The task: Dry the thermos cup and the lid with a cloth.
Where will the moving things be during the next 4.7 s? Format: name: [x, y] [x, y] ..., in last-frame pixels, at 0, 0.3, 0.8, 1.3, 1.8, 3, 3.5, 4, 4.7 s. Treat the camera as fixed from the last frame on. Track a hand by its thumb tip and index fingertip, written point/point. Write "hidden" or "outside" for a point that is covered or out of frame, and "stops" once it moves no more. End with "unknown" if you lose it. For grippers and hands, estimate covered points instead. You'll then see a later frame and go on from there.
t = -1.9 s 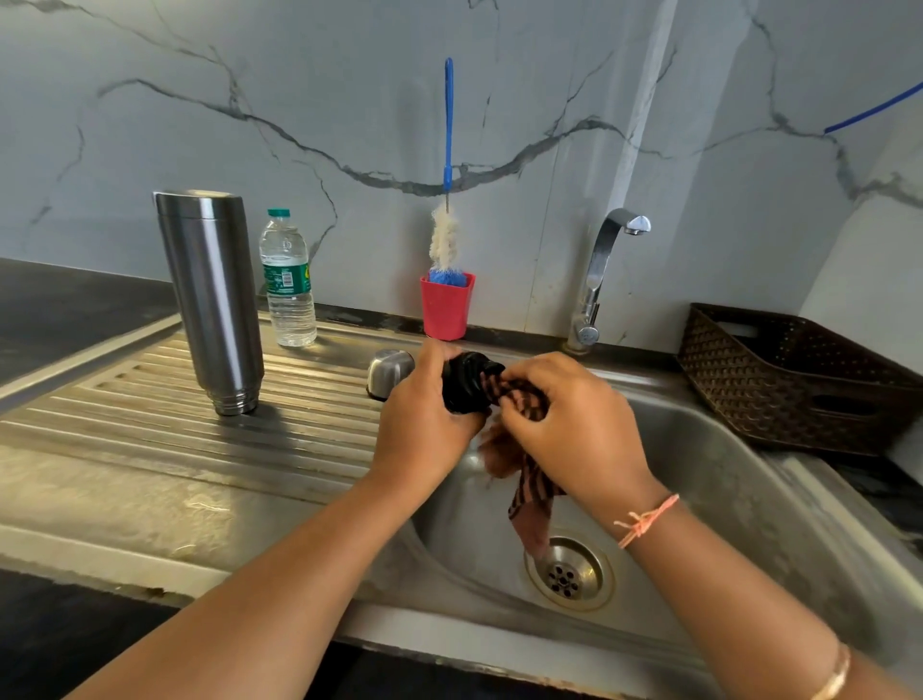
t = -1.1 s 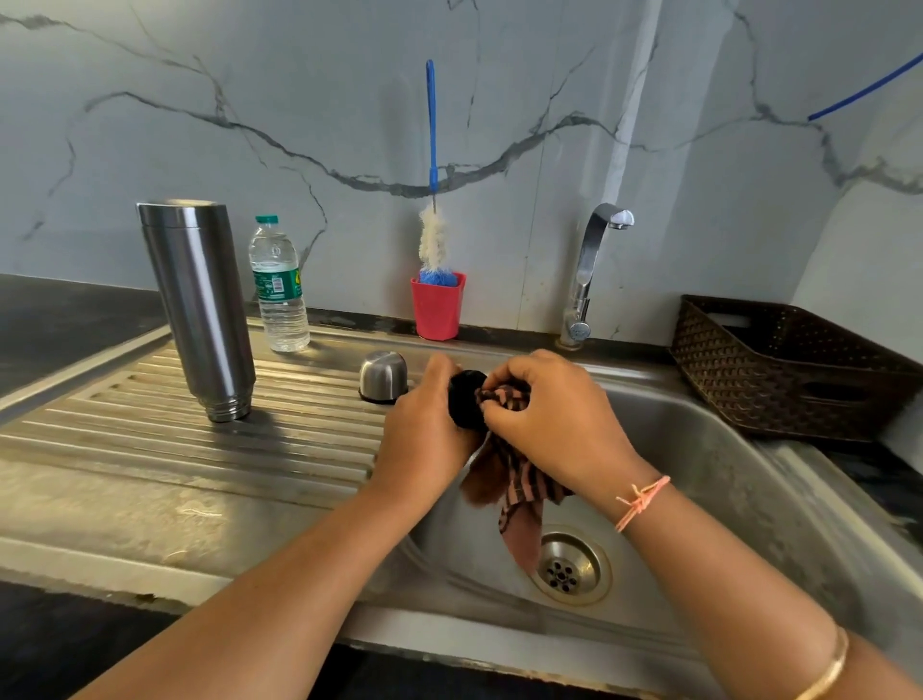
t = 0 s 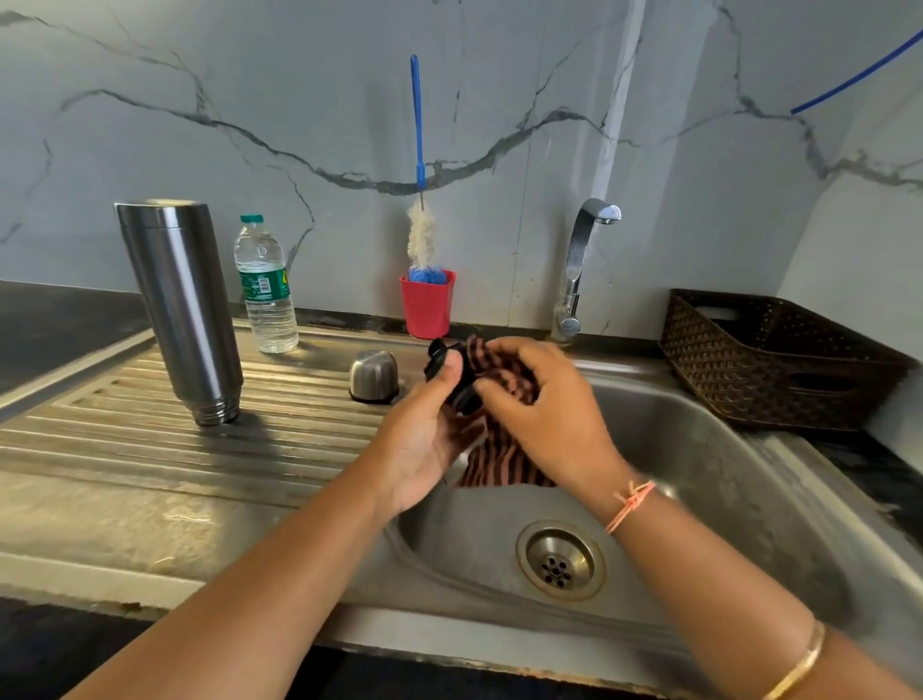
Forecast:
black thermos stopper lid: [453, 375] [439, 382] [431, 372] [457, 382] [443, 397] [463, 355] [386, 381] [286, 384] [292, 384]
pink and black checked cloth: [499, 426] [518, 443] [476, 415] [569, 456] [557, 454] [569, 445] [565, 449] [558, 450] [555, 451]
left hand: [460, 363]/[485, 365] [412, 350]/[467, 368] [406, 350]/[467, 368] [487, 406]/[468, 362] [453, 376]/[456, 377] [498, 377]/[450, 322] [408, 392]/[384, 356] [300, 394]/[281, 363] [311, 394]/[282, 345]
right hand: [481, 376]/[483, 335] [482, 410]/[457, 364] [458, 418]/[453, 385] [549, 406]/[490, 364] [544, 404]/[498, 362] [556, 388]/[528, 351] [556, 396]/[530, 357] [547, 401]/[522, 362] [546, 401]/[521, 362]

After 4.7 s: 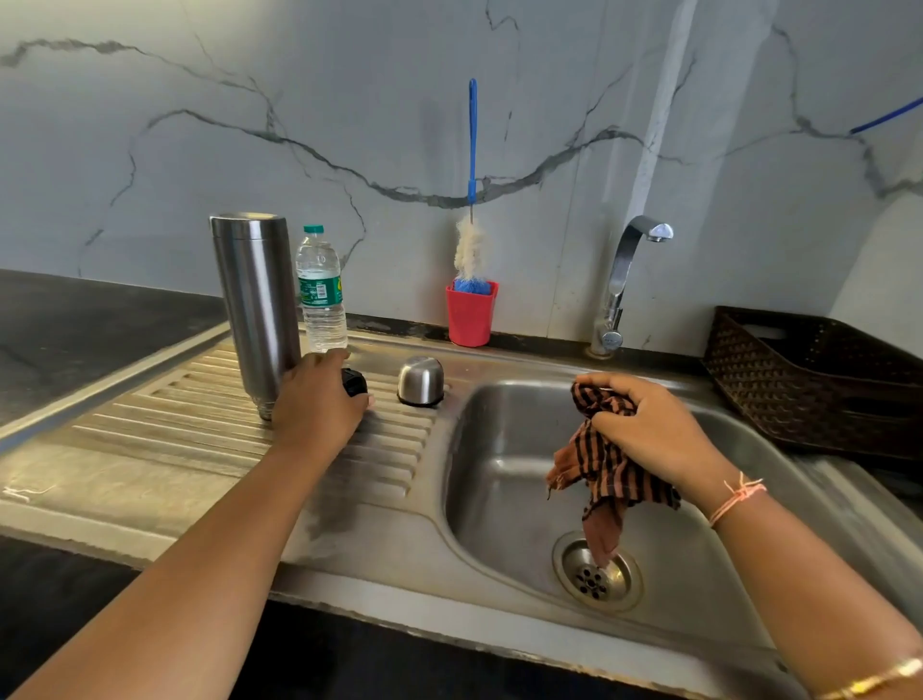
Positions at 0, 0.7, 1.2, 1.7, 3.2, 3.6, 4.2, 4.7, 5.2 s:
small steel thermos cup: [421, 381] [425, 372] [515, 372] [560, 386] [543, 404] [532, 396] [536, 404] [529, 395] [525, 414]
pink and black checked cloth: [603, 462] [615, 461] [624, 421] [592, 420] [550, 448] [528, 455] [545, 441] [547, 429] [534, 450]
left hand: [368, 395]/[342, 348] [443, 381]/[418, 354] [507, 345]/[530, 377] [566, 362]/[590, 384] [569, 369]/[568, 391] [549, 359]/[555, 373] [561, 369]/[561, 385] [546, 355]/[562, 375] [549, 376]/[554, 395]
right hand: [595, 413]/[571, 374] [603, 411]/[579, 371] [634, 363]/[649, 357] [578, 366]/[575, 366] [542, 448]/[549, 446] [527, 446]/[529, 430] [543, 456]/[541, 437] [528, 428]/[521, 416] [546, 467]/[539, 444]

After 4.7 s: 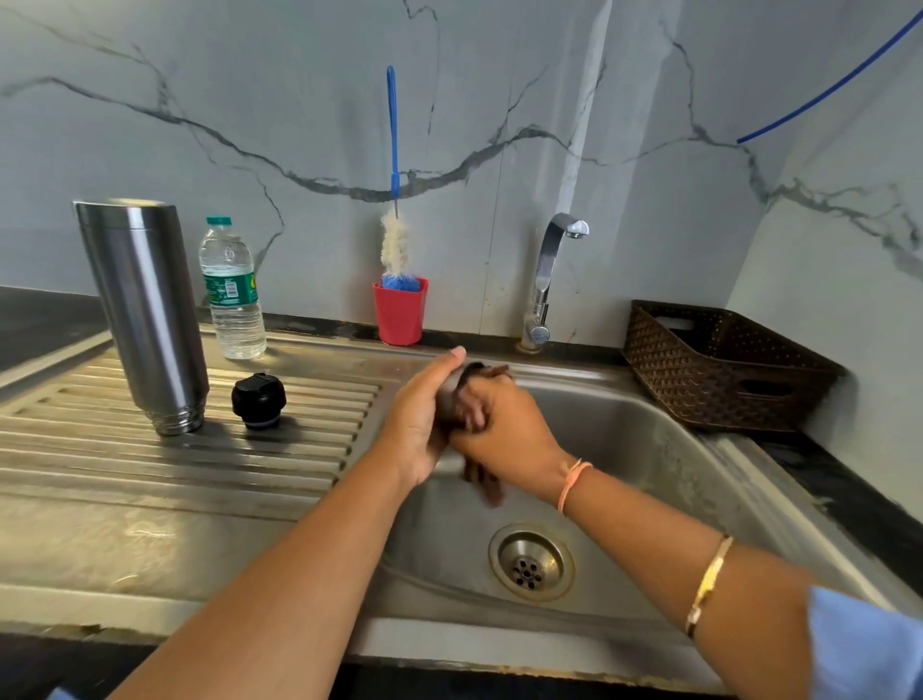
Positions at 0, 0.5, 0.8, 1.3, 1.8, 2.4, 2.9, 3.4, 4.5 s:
small steel thermos cup: [454, 393] [453, 412] [449, 400] [440, 390] [447, 393] [441, 405] [458, 405] [450, 395] [478, 425]
pink and black checked cloth: [473, 426] [463, 448] [451, 475] [457, 451] [449, 454] [465, 420] [498, 485] [522, 422] [522, 474]
left hand: [470, 351]/[486, 370] [475, 372]/[481, 391] [466, 365]/[472, 377] [454, 352]/[464, 359] [463, 355]/[469, 363] [458, 372]/[468, 388] [468, 371]/[466, 381] [454, 357]/[450, 372] [471, 406]/[471, 405]
right hand: [455, 426]/[447, 415] [475, 464]/[467, 441] [437, 443]/[430, 422] [421, 427]/[419, 411] [433, 435]/[427, 417] [474, 458]/[450, 423] [455, 451]/[441, 433] [521, 379]/[524, 374] [467, 469]/[475, 386]

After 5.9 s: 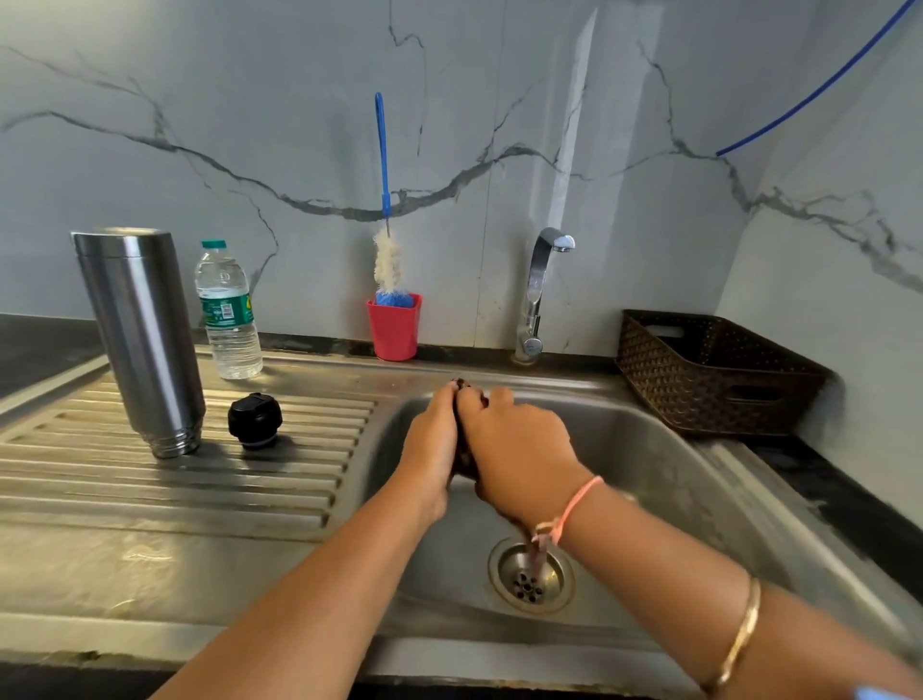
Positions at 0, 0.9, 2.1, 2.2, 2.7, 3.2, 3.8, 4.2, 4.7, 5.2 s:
small steel thermos cup: [461, 433] [439, 400] [479, 406] [482, 408] [417, 379] [337, 416] [335, 422] [337, 420] [322, 432] [322, 432]
pink and black checked cloth: [466, 455] [446, 390] [511, 467] [515, 468] [521, 462] [528, 459] [526, 463] [528, 462] [522, 442] [593, 401]
left hand: [459, 374]/[493, 404] [435, 373]/[479, 373] [516, 393]/[501, 408] [527, 419]/[518, 411] [453, 361]/[421, 370] [363, 417]/[317, 388] [353, 423]/[317, 386] [367, 413]/[322, 367] [513, 411]/[472, 389] [578, 327]/[615, 375]
right hand: [477, 454]/[460, 384] [441, 408]/[437, 346] [489, 374]/[505, 403] [495, 377]/[509, 406] [513, 398]/[515, 392] [526, 400]/[528, 394] [524, 402]/[527, 394] [525, 403]/[526, 392] [543, 414]/[522, 392] [584, 319]/[573, 372]

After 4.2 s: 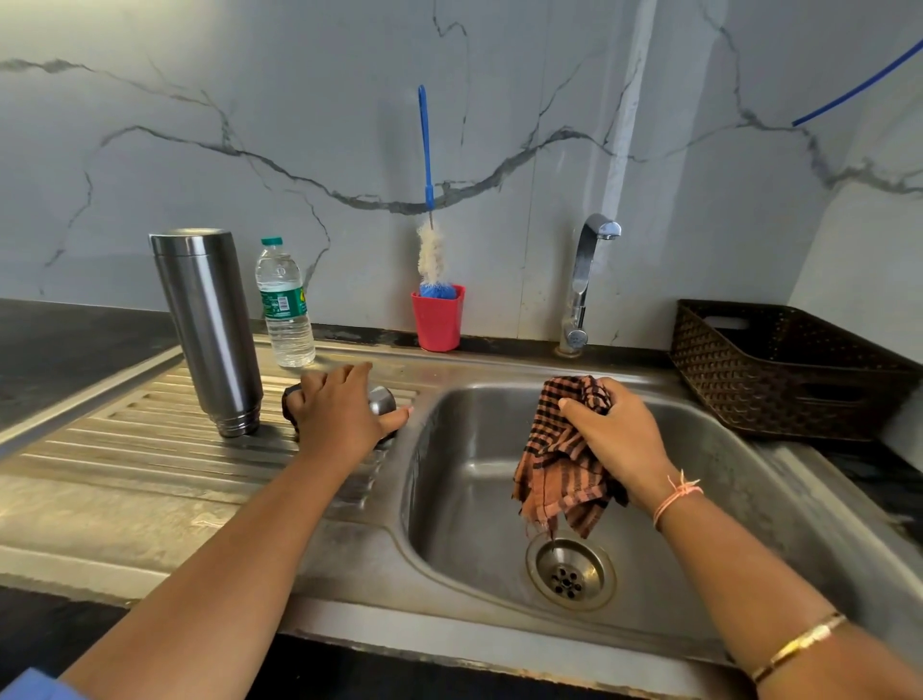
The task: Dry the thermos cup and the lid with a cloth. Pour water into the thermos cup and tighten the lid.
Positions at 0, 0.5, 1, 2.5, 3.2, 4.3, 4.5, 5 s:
pink and black checked cloth: [565, 456] [559, 435] [635, 395] [755, 356] hidden hidden hidden hidden
tall steel thermos flask: [211, 331] [211, 331] [211, 331] [211, 331] [211, 331] [223, 324] [195, 328] [136, 389]
left hand: [407, 402]/[366, 357] [549, 404]/[510, 380] [620, 318]/[661, 370] [737, 313]/[730, 315] [526, 372]/[534, 366] [166, 336]/[205, 373] [162, 328]/[207, 376] [147, 340]/[184, 361]
right hand: [563, 396]/[565, 385] [581, 408]/[560, 384] [626, 310]/[615, 365] [780, 311]/[772, 324] [544, 359]/[538, 368] [247, 297]/[257, 342] [230, 294]/[237, 336] [150, 337]/[169, 322]

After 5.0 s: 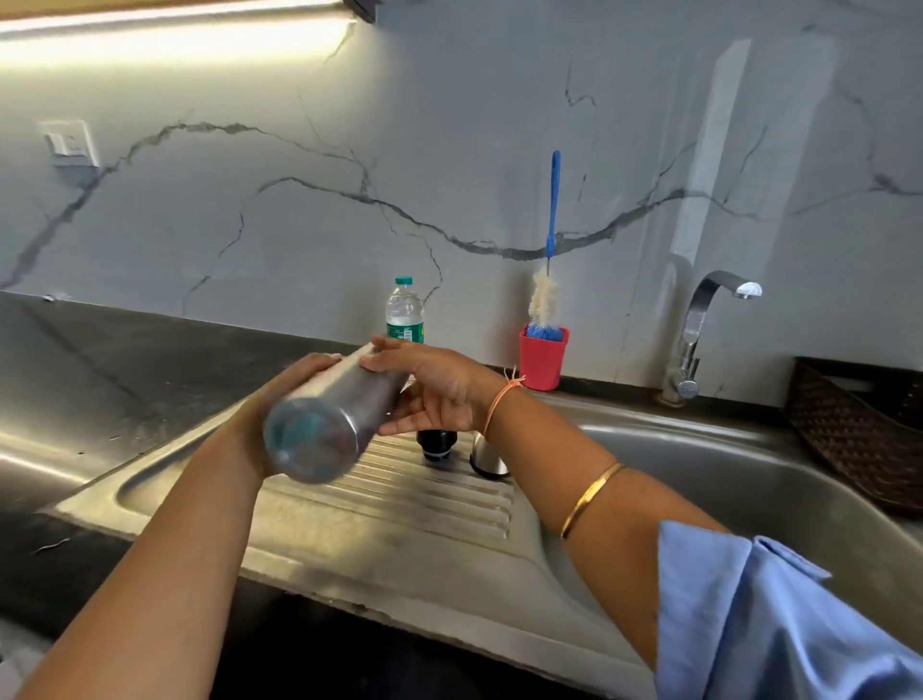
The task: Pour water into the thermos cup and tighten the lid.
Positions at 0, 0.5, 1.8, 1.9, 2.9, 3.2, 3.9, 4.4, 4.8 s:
tall steel thermos flask: [335, 411] [434, 396] [477, 408] [475, 405] [476, 406] [476, 406] [475, 383] stops
plastic water bottle with green label: [405, 325] [405, 325] [405, 325] [405, 325] [359, 345] [346, 378] [535, 472] [706, 494] [717, 497]
left hand: [341, 369]/[364, 389] [431, 428]/[425, 347] [406, 357]/[380, 346] [410, 349]/[376, 335] [385, 341]/[347, 332] [371, 372]/[335, 358] [572, 503]/[561, 424] [728, 403]/[700, 348] [744, 373]/[764, 366]
right hand: [359, 369]/[360, 355] [421, 420]/[454, 319] [441, 410]/[490, 346] [441, 410]/[488, 349] [443, 413]/[493, 353] [441, 415]/[494, 354] [494, 485]/[530, 408] [673, 467]/[700, 420] [673, 467]/[704, 414]

